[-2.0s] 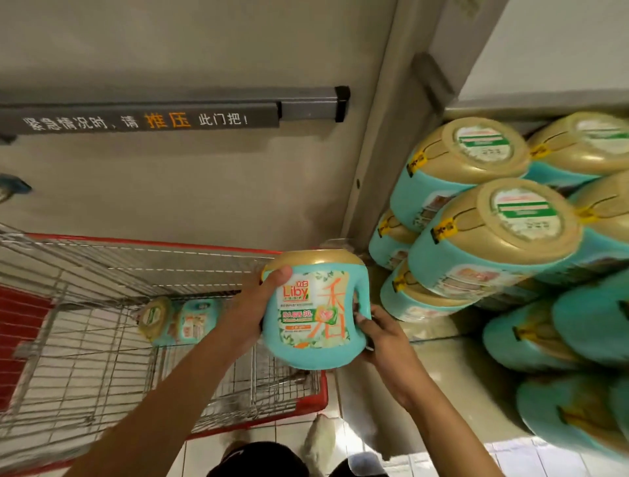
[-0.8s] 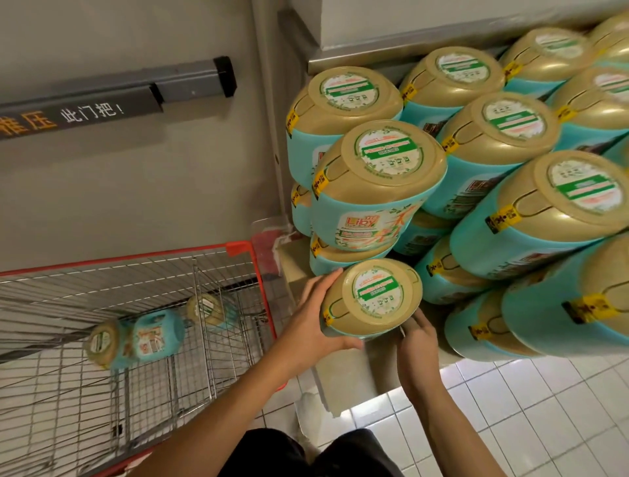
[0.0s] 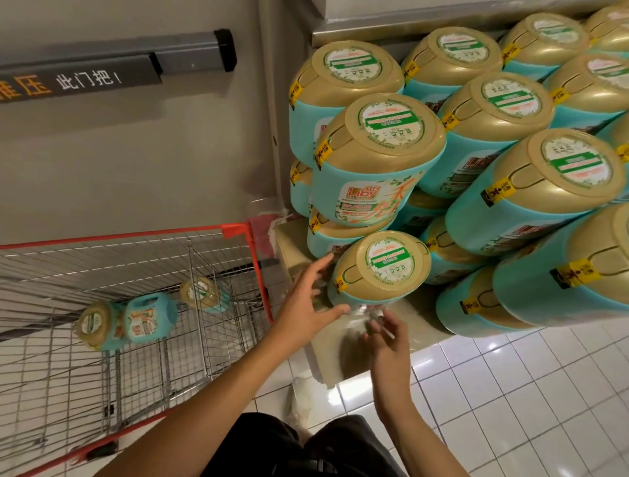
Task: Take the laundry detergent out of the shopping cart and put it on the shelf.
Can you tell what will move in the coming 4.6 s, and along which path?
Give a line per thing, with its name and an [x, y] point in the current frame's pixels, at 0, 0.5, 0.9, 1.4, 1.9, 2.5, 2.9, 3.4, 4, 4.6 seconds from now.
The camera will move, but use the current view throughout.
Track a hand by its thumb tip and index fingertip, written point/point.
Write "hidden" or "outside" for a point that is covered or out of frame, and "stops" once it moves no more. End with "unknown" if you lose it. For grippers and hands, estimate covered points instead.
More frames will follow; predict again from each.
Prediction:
teal detergent bottle with gold lid: [148, 319] [148, 319] [148, 319] [148, 319] [148, 319] [146, 315] [151, 315] [139, 319] [115, 330] [159, 297]
left hand: [351, 306]/[332, 253] [236, 332]/[229, 312] [147, 357]/[138, 340] [55, 359]/[54, 352] [78, 344]/[85, 341] [123, 331]/[133, 334] [122, 325]/[142, 325] [99, 314]/[120, 318] [58, 314]/[100, 321] [96, 270]/[142, 285]
right hand: [370, 337]/[380, 311] [280, 341]/[274, 331] [201, 340]/[197, 334] [123, 333]/[113, 328] [116, 317]/[113, 316] [155, 298]/[162, 297] [160, 298]/[164, 296] [156, 301]/[154, 307] [133, 297]/[138, 316] [195, 263]/[192, 280]

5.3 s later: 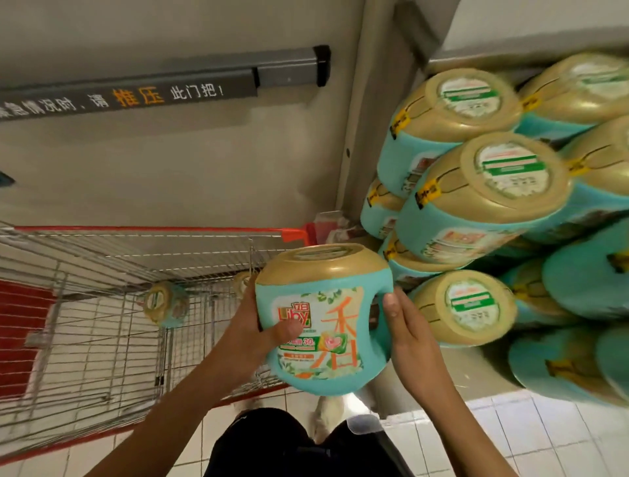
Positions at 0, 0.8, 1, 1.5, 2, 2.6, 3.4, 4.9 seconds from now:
teal detergent bottle with gold lid: [324, 320] [464, 312] [491, 310] [515, 284] [518, 285] [527, 278] stops
left hand: [308, 329]/[289, 284] [453, 388]/[414, 270] [484, 387]/[443, 266] [517, 348]/[466, 239] [524, 347]/[478, 236] [385, 327]/[381, 293] [174, 332]/[173, 320] [169, 309]/[145, 308]
right hand: [387, 290]/[365, 290] [520, 323]/[510, 291] [534, 330]/[519, 305] [532, 353]/[544, 317] [498, 356]/[548, 321] [423, 376]/[444, 350] [221, 322]/[206, 311] [183, 298]/[185, 292]

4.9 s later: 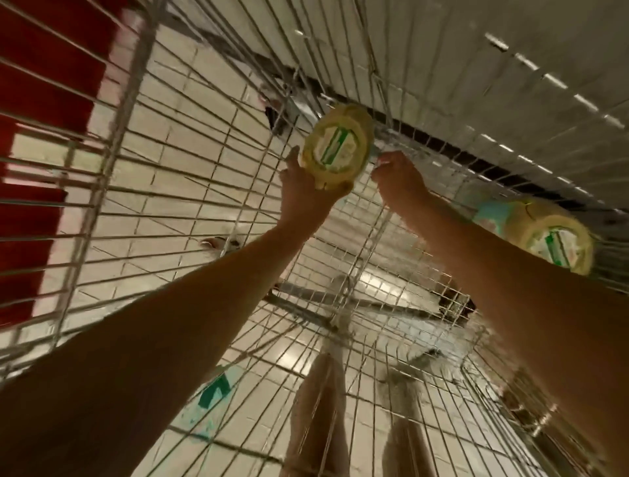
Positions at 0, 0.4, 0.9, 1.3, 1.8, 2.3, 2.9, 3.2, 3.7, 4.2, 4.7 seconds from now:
teal detergent bottle with gold lid: [337, 149] [336, 150] [388, 230] [434, 267] outside hidden hidden hidden hidden hidden hidden
left hand: [348, 187]/[299, 151] [353, 187]/[309, 147] [374, 221]/[368, 209] [407, 194]/[420, 235] unknown
right hand: [374, 172]/[377, 158] [378, 190]/[378, 176] [448, 171]/[409, 195] [531, 225]/[449, 234] outside unknown

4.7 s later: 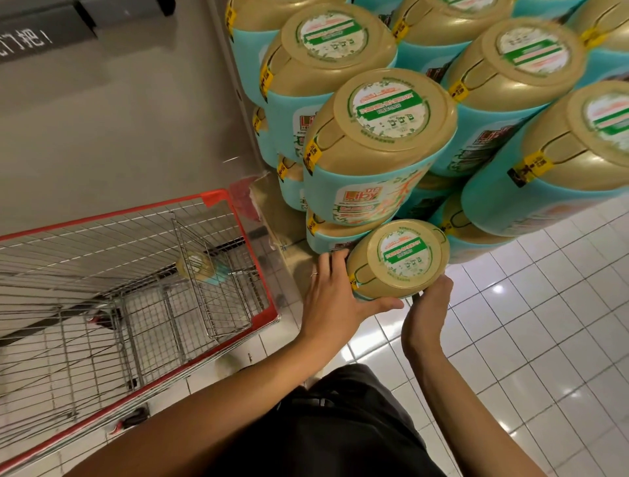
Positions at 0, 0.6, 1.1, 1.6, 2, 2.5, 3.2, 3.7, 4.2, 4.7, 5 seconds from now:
teal detergent bottle with gold lid: [201, 268] [201, 268] [201, 268] [201, 268] [201, 268] [193, 260] [177, 290] [116, 291] [102, 304] [100, 290] [96, 260]
left hand: [404, 305]/[353, 250] [343, 309]/[322, 267] [177, 313]/[172, 305] [124, 323]/[121, 321] [144, 300]/[147, 303] [168, 286]/[170, 289] [178, 312]/[150, 288] [132, 311]/[96, 279] [46, 283]/[76, 288] [27, 313]/[104, 293] [17, 293]/[90, 261]
right hand: [430, 274]/[419, 272] [368, 317]/[369, 306] [233, 296]/[231, 291] [155, 290]/[155, 285] [160, 274]/[168, 272] [179, 278]/[195, 249] [153, 275]/[179, 277] [92, 265]/[120, 275] [58, 274]/[98, 267] [28, 209]/[61, 213] [92, 185]/[111, 185]

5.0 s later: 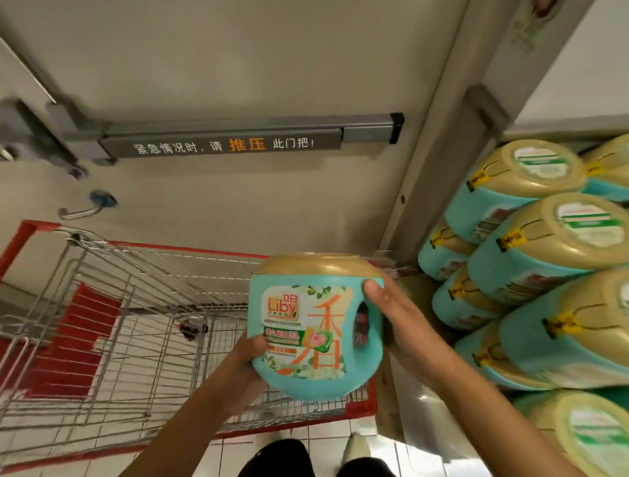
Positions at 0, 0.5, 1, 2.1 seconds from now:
teal detergent bottle with gold lid: [316, 327] [500, 420] outside outside
left hand: [283, 343]/[305, 322] [456, 463]/[427, 340] outside/[563, 413] outside/[586, 398]
right hand: [362, 281]/[349, 273] outside/[578, 378] outside outside

